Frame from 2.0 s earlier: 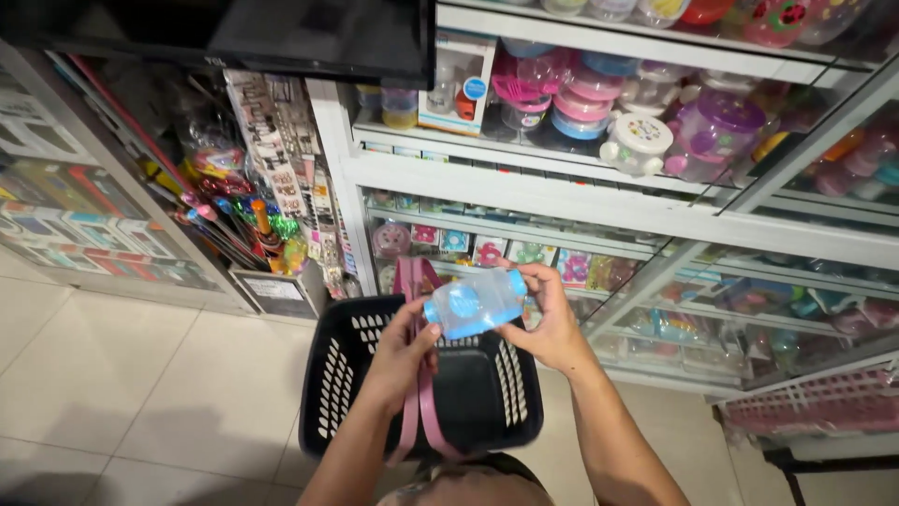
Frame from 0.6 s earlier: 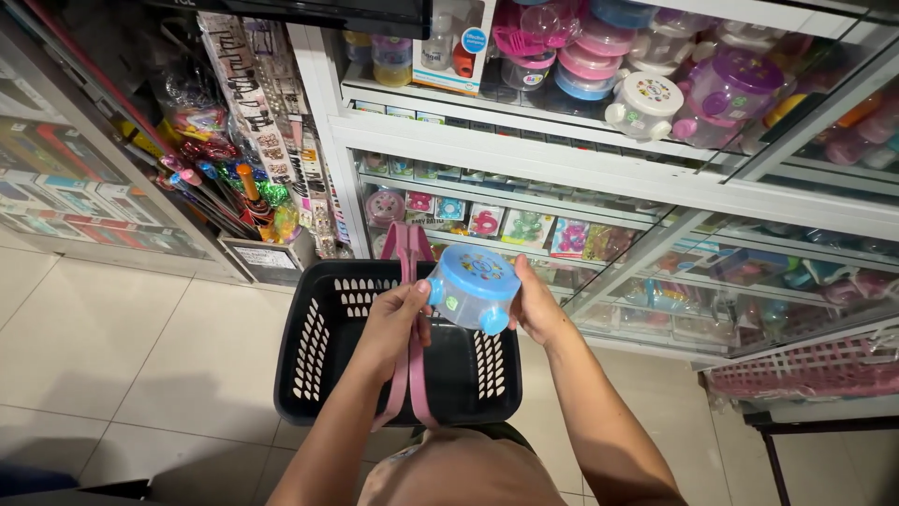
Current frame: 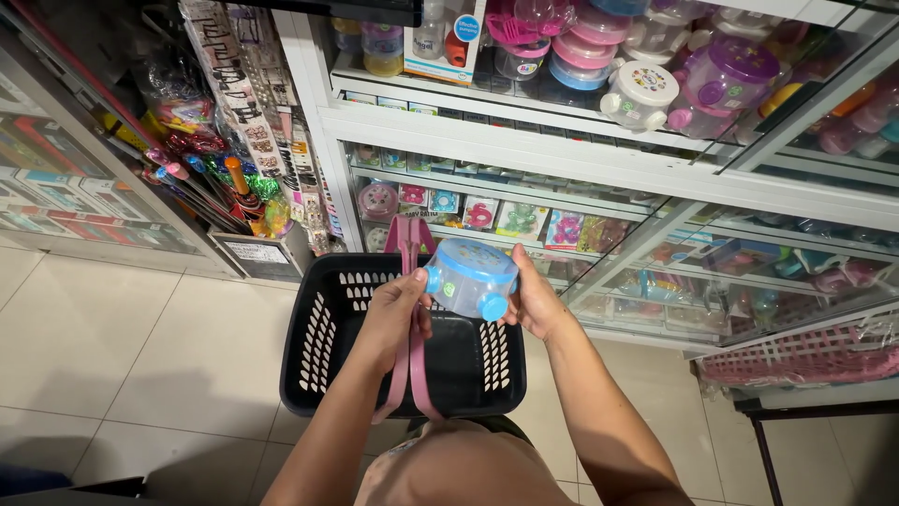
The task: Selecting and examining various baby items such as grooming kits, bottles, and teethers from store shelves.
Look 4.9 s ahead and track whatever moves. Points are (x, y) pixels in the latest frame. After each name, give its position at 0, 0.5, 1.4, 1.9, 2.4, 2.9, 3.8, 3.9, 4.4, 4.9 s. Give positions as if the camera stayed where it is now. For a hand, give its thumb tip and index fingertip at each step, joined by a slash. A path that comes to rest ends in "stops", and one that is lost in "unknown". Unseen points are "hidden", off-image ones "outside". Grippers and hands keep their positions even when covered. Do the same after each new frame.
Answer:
black shopping basket with pink handles: (403, 337) (399, 344) (415, 341) (405, 347) (420, 331) (414, 332) (460, 347) (466, 348) (460, 335) (454, 329)
clear container with blue lid and knobs: (471, 278) (481, 272) (451, 343) (454, 351) (465, 352) (462, 350) (511, 355) (515, 352) (503, 334) (491, 334)
left hand: (420, 271)/(427, 300) (418, 280)/(427, 286) (441, 303)/(433, 263) (436, 306)/(407, 269) (451, 309)/(441, 293) (453, 319)/(440, 295) (478, 326)/(488, 315) (480, 325)/(490, 313) (483, 328)/(491, 325) (474, 321)/(477, 301)
right hand: (523, 242)/(484, 284) (516, 258)/(505, 266) (448, 330)/(439, 317) (461, 337)/(455, 319) (454, 332)/(444, 325) (452, 317)/(443, 303) (476, 282)/(462, 293) (478, 279)/(465, 291) (479, 291)/(469, 291) (462, 297)/(455, 295)

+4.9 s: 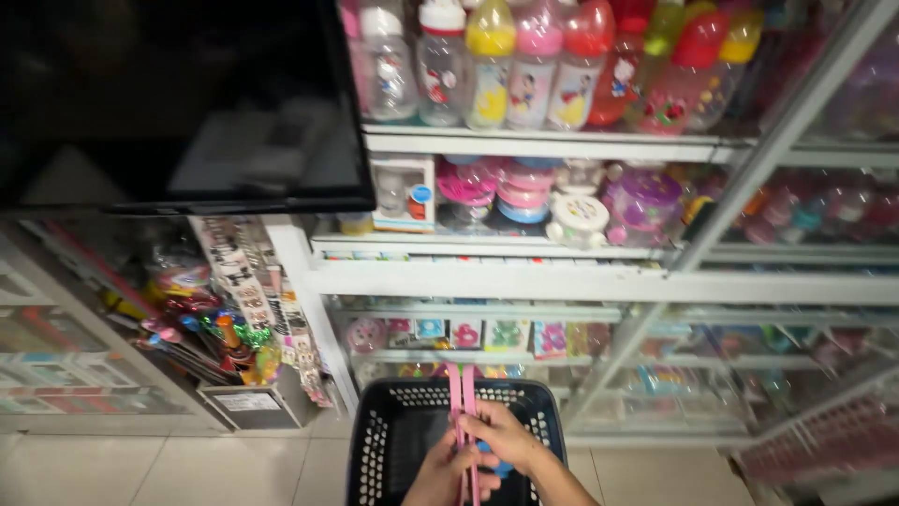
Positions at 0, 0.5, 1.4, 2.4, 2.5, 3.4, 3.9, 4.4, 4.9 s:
black shopping basket with pink handles: (455, 457) (451, 461) (448, 471) (444, 475) (439, 473) (436, 452) (447, 471) (405, 477) (433, 481)
clear container with blue lid and knobs: (493, 458) (498, 490) (468, 424) (507, 389) (497, 391) (438, 403) (433, 406) (483, 409) (458, 451)
left hand: (474, 445)/(476, 422) (465, 440)/(475, 428) (443, 436)/(450, 424) (446, 428)/(452, 416) (443, 423)/(448, 416) (405, 410)/(442, 407) (405, 403)/(447, 424) (442, 421)/(448, 422) (444, 443)/(445, 425)
right hand: (458, 420)/(452, 419) (469, 473)/(463, 441) (472, 433)/(478, 391) (555, 370)/(489, 347) (538, 381)/(485, 351) (464, 473)/(470, 376) (458, 458)/(461, 383) (505, 394)/(495, 378) (460, 444)/(477, 415)

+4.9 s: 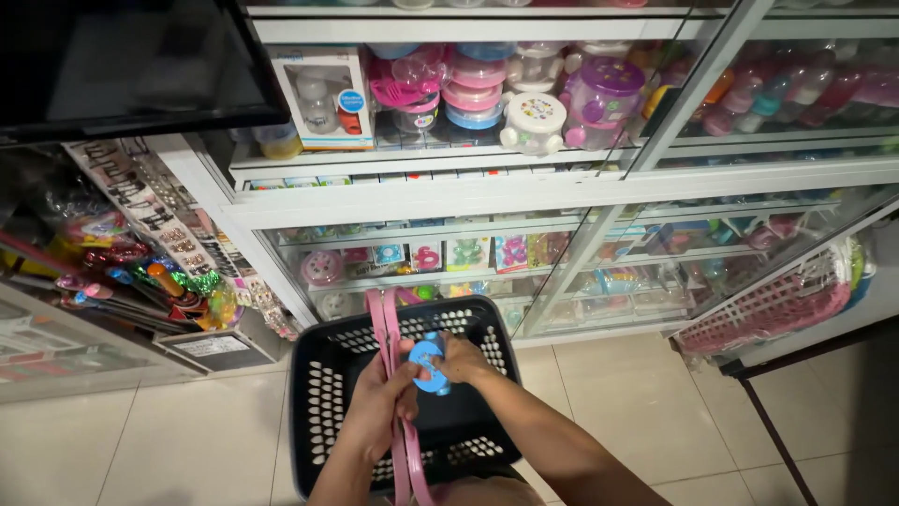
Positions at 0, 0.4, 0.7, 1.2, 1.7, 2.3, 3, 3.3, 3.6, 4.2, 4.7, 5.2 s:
black shopping basket with pink handles: (405, 401) (401, 388) (394, 382) (394, 385) (383, 375) (375, 366) (378, 370) (375, 376) (381, 392) (385, 398) (385, 389) (373, 359)
clear container with blue lid and knobs: (430, 365) (434, 381) (427, 390) (424, 393) (418, 391) (410, 385) (412, 391) (410, 398) (412, 392) hidden hidden hidden
blue baby bowl with printed lid: (395, 52) (395, 52) (395, 52) (395, 52) (395, 52) (395, 64) (407, 65) (421, 81) (433, 162) (415, 306) (408, 317) (421, 326)
left hand: (412, 364)/(411, 346) (418, 363)/(415, 340) (417, 359)/(411, 338) (410, 362)/(404, 342) (395, 354)/(393, 340) (383, 360)/(382, 347) (378, 363)/(381, 351) (373, 363)/(381, 351) (376, 361)/(388, 355) (386, 328)/(407, 316) (419, 333)/(416, 316) (402, 330)/(411, 315)
right hand: (430, 359)/(445, 331) (438, 357)/(445, 329) (433, 340)/(438, 320) (442, 295)/(442, 282) (425, 121)/(436, 98) (403, 62)/(407, 62) (426, 54)/(439, 59) (440, 92)/(449, 90) (464, 182)/(467, 167) (460, 333)/(452, 305) (441, 364)/(439, 342) (453, 342)/(461, 303)

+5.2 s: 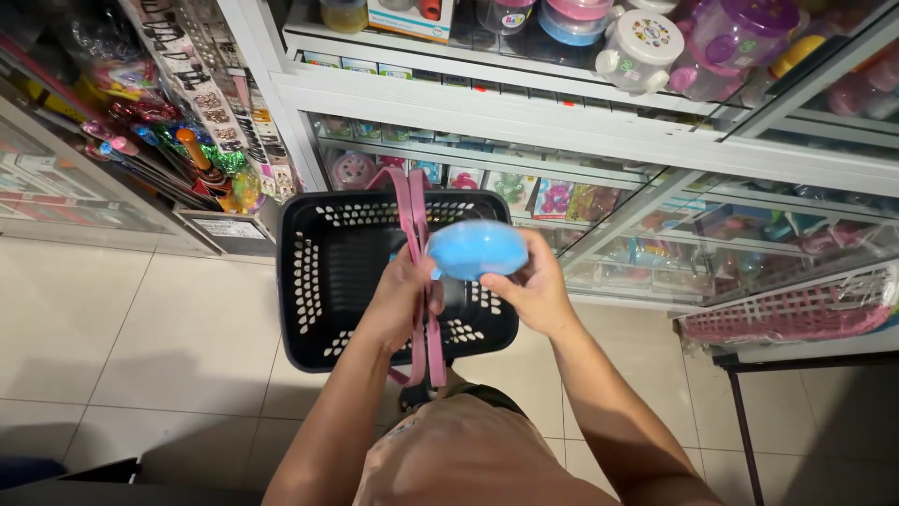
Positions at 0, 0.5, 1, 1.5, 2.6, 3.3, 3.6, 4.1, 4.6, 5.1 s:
black shopping basket with pink handles: (399, 278) (401, 322) (403, 303) (413, 314) (398, 296) (401, 310) (399, 308) (391, 318) (384, 316) (394, 312)
clear container with blue lid and knobs: hidden (435, 315) hidden hidden hidden hidden hidden hidden hidden (426, 293)
blue baby bowl with printed lid: (478, 250) (479, 274) (484, 276) (479, 279) (462, 278) (473, 264) (475, 256) (465, 254) (467, 255) (467, 244)
left hand: (436, 255)/(445, 242) (416, 272)/(421, 249) (452, 281)/(456, 251) (430, 256)/(454, 265) (419, 250)/(445, 256) (437, 260)/(438, 254) (450, 277)/(439, 257) (428, 260)/(426, 250) (429, 259)/(424, 248) (409, 246)/(420, 266)
right hand: (486, 278)/(501, 240) (471, 286)/(510, 262) (471, 282)/(512, 258) (468, 289)/(500, 261) (451, 327)/(485, 229) (462, 291)/(498, 216) (496, 243)/(497, 213) (506, 241)/(494, 216) (487, 262)/(497, 225) (503, 229)/(500, 216)

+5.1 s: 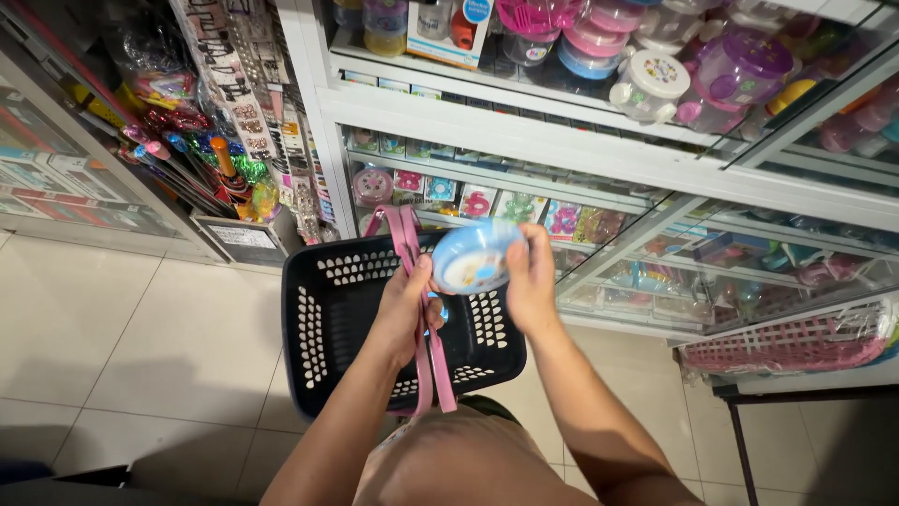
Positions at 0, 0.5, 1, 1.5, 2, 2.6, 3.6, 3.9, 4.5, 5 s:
black shopping basket with pink handles: (405, 320) (410, 326) (419, 326) (426, 307) (440, 292) (456, 298) (463, 239) (472, 225) (476, 263) (477, 270)
clear container with blue lid and knobs: (437, 304) (444, 321) (444, 334) (443, 347) (455, 309) (464, 315) hidden hidden (484, 291) (487, 295)
blue baby bowl with printed lid: (478, 257) (502, 264) (462, 339) (470, 351) (477, 327) (506, 348) hidden hidden hidden hidden
left hand: (422, 257)/(431, 277) (425, 271)/(437, 266) (439, 275)/(454, 262) (448, 276)/(460, 263) (471, 284)/(473, 255) (502, 234)/(502, 205) (529, 199)/(502, 175) (535, 203)/(502, 171) stops
right hand: (513, 244)/(510, 233) (523, 239)/(492, 245) (454, 316)/(449, 295) (458, 313)/(450, 304) (499, 272)/(479, 292) (478, 268)/(474, 269) (514, 191)/(520, 172) (512, 184)/(519, 164) (513, 189)/(521, 175) (535, 38)/(526, 60)

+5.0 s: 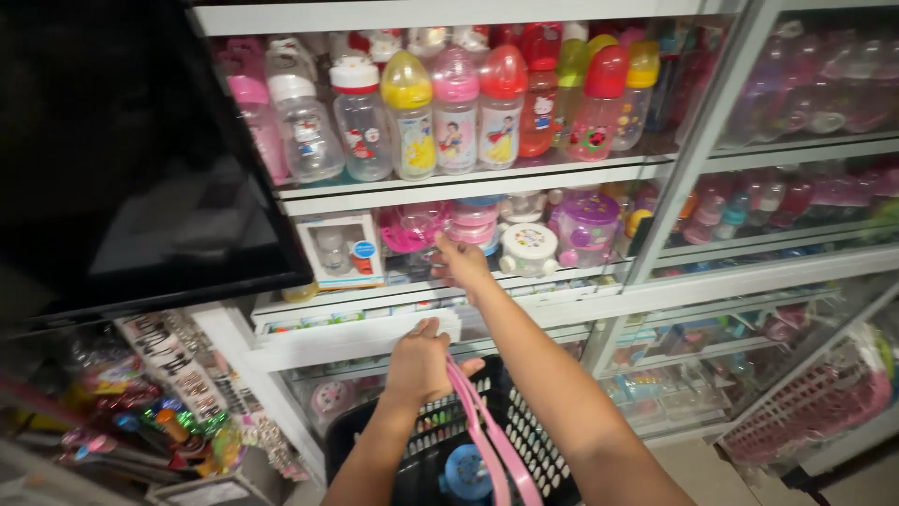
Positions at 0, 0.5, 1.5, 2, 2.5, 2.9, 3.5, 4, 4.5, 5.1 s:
black shopping basket with pink handles: (449, 447) (451, 449) (450, 468) (460, 475) (455, 465) (458, 471) (452, 491) (450, 499) (454, 477) (425, 484)
clear container with blue lid and knobs: (466, 471) (470, 470) (452, 480) (470, 493) (461, 483) (463, 484) (449, 498) outside (458, 494) outside
blue baby bowl with printed lid: hidden hidden (496, 505) (504, 505) (496, 499) outside outside outside outside hidden
stacked yellow, blue and purple container: (299, 291) (299, 291) (299, 291) (288, 296) (296, 314) (304, 333) (316, 361) (279, 300) (280, 298) (293, 295)
left hand: (481, 366)/(442, 346) (480, 366)/(446, 352) (471, 372)/(445, 349) (329, 285)/(277, 287) (320, 283)/(273, 279) (317, 283)/(273, 288) (301, 361)/(348, 352) (312, 303)/(271, 297) (297, 299)/(269, 281) (430, 462)/(435, 441)
right hand: (436, 235)/(437, 247) (378, 267)/(380, 268) (477, 434)/(477, 366) (482, 436)/(470, 378) (478, 435)/(468, 377) (472, 438)/(461, 380) (469, 441)/(457, 386) (466, 449)/(455, 394) (466, 440)/(455, 388) (445, 457)/(435, 406)

